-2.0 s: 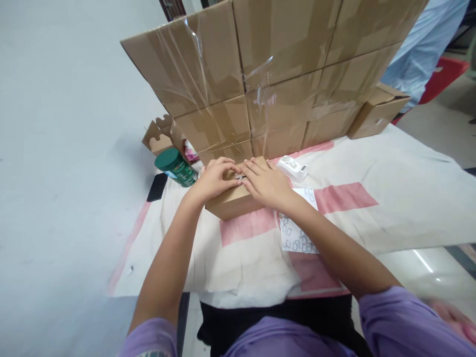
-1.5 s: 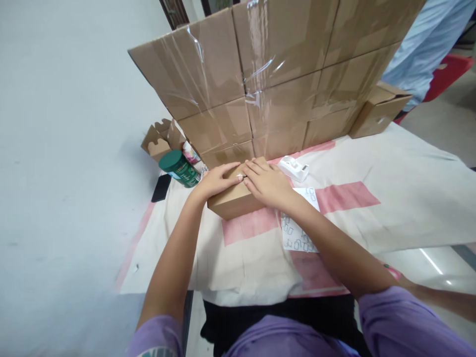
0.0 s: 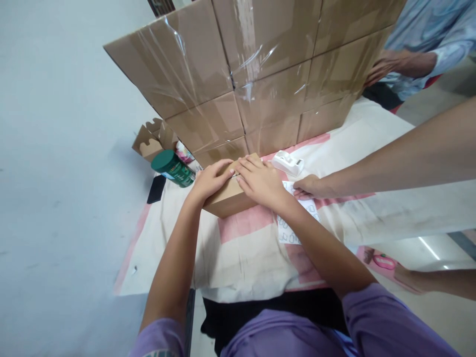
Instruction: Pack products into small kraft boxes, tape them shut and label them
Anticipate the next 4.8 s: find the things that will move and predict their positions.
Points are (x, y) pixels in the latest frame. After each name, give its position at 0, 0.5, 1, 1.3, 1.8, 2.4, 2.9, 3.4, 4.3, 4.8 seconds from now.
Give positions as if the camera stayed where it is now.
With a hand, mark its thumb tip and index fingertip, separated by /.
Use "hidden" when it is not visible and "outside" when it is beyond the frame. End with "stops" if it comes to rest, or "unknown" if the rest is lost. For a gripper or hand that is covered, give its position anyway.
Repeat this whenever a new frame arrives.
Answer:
left hand: (234, 171)/(234, 163) (232, 170)/(235, 163) (239, 203)/(240, 202) (292, 230)/(290, 215) (304, 233)/(299, 229) (299, 223)/(303, 222) (298, 221)/(301, 225) (300, 221)/(299, 225) (297, 224)/(298, 227) (296, 224)/(297, 228)
right hand: (239, 177)/(235, 167) (239, 177)/(235, 169) (303, 180)/(298, 177) (309, 187)/(305, 182) (303, 195)/(302, 182) (302, 195)/(303, 183) (303, 195)/(303, 182) (306, 220)/(307, 203) stops

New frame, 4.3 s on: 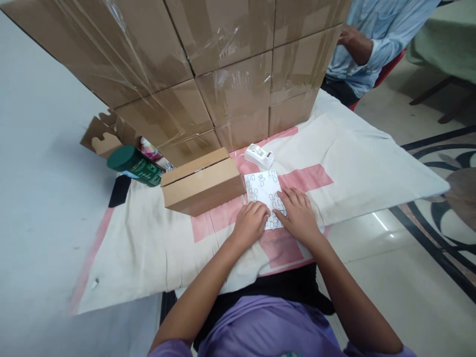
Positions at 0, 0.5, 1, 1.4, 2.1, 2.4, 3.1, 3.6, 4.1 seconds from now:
white label sheet: (265, 199) (264, 200) (265, 202) (266, 198) (262, 190) (270, 198) stops
left hand: (267, 214)/(269, 217) (266, 214)/(267, 217) (261, 211)/(264, 214) (263, 211)/(265, 212) (254, 205)/(255, 194) (256, 206)/(256, 195) (181, 174)/(186, 163) stops
right hand: (275, 208)/(278, 194) (276, 209)/(275, 194) (269, 216)/(275, 195) (280, 213)/(274, 207) (260, 178)/(259, 180) (244, 171)/(247, 174) (238, 182)/(239, 185) (233, 193)/(236, 197) (231, 192)/(236, 195)

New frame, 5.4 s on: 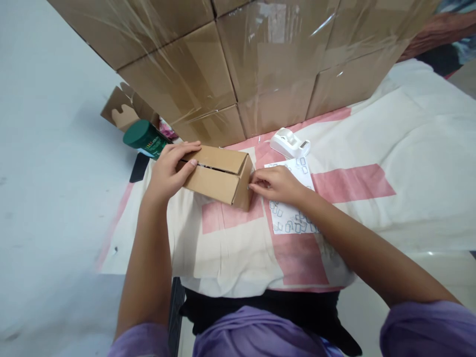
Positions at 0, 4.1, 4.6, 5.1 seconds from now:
small taped kraft box: (217, 176) hidden (445, 51) (445, 51)
green canister: (146, 140) (145, 142) (166, 194) hidden
small kraft box with notched flaps: (125, 109) (109, 127) (120, 179) (234, 216)
left hand: (196, 161)/(201, 148) (140, 146)/(88, 140) (171, 218)/(96, 212) (205, 247)/(179, 199)
right hand: (252, 186)/(256, 188) (142, 133)/(161, 118) (169, 157)/(186, 157) unknown

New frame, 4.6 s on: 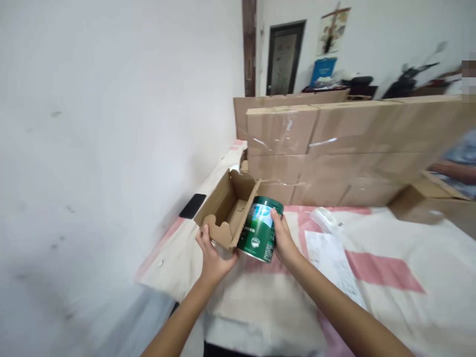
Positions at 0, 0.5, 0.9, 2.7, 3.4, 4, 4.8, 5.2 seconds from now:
white label sheet: (332, 266) (332, 266) (332, 266) (332, 266) (298, 266) (304, 250) (338, 261) (338, 261)
green canister: (260, 229) (475, 351) (395, 247) (289, 254) stops
small kraft box with notched flaps: (227, 208) (296, 262) (304, 274) (288, 254) (255, 244) (228, 238) (262, 248) (275, 255)
left hand: (236, 249)/(204, 225) (262, 285)/(259, 235) (264, 279)/(280, 256) (257, 281)/(249, 271) (210, 271)/(209, 269) (190, 271)/(189, 260) (217, 276)/(217, 276) (244, 255)/(230, 226)
right hand: (272, 208)/(268, 208) outside (394, 266)/(415, 186) unknown

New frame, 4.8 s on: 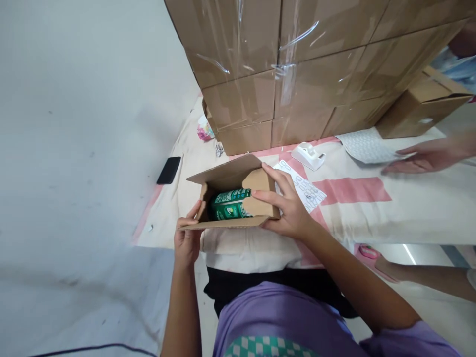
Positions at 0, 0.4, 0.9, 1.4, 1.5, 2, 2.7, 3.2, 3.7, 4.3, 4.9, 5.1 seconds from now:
small kraft box with notched flaps: (233, 194) (247, 198) stops
left hand: (191, 227)/(196, 227) (217, 204)/(198, 180) (237, 215)/(246, 195) (252, 223)/(245, 195) (253, 225)/(247, 196) (246, 227)/(250, 201) (251, 221)/(253, 204) (251, 221)/(253, 203) (251, 221)/(254, 203) (253, 220)/(254, 203) stops
right hand: (250, 222)/(250, 197) (276, 200)/(285, 173) (281, 195)/(272, 188) (281, 196)/(271, 188) (280, 197)/(270, 188) (280, 196)/(271, 188) (323, 153)/(319, 155) (310, 145)/(314, 151) (309, 144)/(312, 150) (318, 144)/(316, 151) (314, 151)/(320, 153) (314, 153)/(324, 156)

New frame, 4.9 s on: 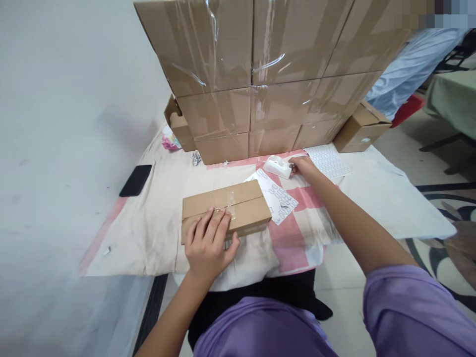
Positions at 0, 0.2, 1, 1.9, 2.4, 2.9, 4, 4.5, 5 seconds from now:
small kraft box with notched flaps: (225, 211) (225, 211) (221, 211) (221, 209) (223, 210) (225, 211) (234, 218) (236, 273) (231, 226)
white tape dispenser: (278, 167) (278, 167) (276, 168) (277, 168) (280, 167) (279, 168) hidden (288, 166) (288, 166)
strip of clear tape: hidden hidden hidden hidden hidden hidden (285, 153) (269, 190) (195, 217)
left hand: (232, 231)/(231, 214) (233, 230)/(231, 213) (235, 228)/(232, 209) (235, 226)/(230, 210) (233, 225)/(231, 210) (232, 225)/(233, 210) (216, 210)/(220, 199) (267, 191)/(263, 186) (185, 219)/(187, 230)
right hand: (286, 161)/(292, 163) (286, 163)/(294, 166) (288, 165)/(292, 171) (287, 162)/(291, 172) (290, 167)/(289, 171) (288, 167)/(285, 170) (297, 150)/(291, 154) (274, 207)/(261, 220) (243, 184)/(236, 157)

